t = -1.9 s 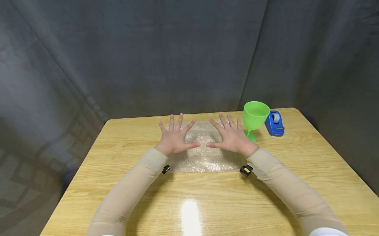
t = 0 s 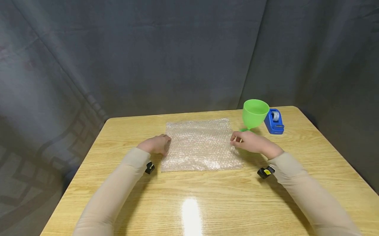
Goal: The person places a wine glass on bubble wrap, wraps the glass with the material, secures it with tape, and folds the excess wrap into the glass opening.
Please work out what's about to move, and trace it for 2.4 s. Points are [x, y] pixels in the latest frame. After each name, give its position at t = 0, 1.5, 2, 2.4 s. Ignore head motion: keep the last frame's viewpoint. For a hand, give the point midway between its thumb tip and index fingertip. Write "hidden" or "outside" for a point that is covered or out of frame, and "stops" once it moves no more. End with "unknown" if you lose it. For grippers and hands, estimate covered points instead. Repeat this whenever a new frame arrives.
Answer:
green plastic wine glass: [253, 118] [254, 118] [255, 116] [258, 111]
right hand: [235, 144] [251, 123] [254, 121] [256, 117]

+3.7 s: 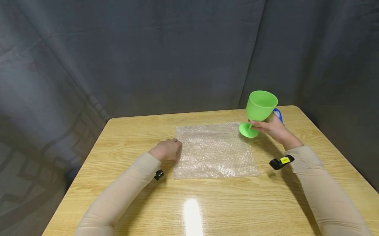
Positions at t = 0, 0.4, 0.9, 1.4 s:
left hand: [182, 154] [181, 153] [177, 160] [175, 157]

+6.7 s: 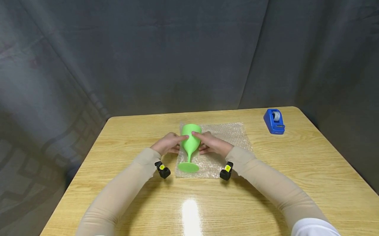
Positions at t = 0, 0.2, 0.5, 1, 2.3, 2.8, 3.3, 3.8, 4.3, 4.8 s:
green plastic wine glass: [190, 144] [190, 144] [192, 143] [195, 144] [196, 143] [197, 144] stops
right hand: [196, 138] [196, 138] [197, 138] [202, 139] [200, 136] [202, 136] [202, 137] [201, 137] [203, 138] [207, 139]

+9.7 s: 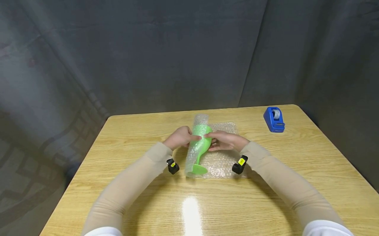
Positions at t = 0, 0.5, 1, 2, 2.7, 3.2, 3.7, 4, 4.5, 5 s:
right hand: [207, 140] [211, 137] [209, 135] [211, 134] [212, 134] [212, 134] [211, 135] [211, 137] [213, 138] [216, 133]

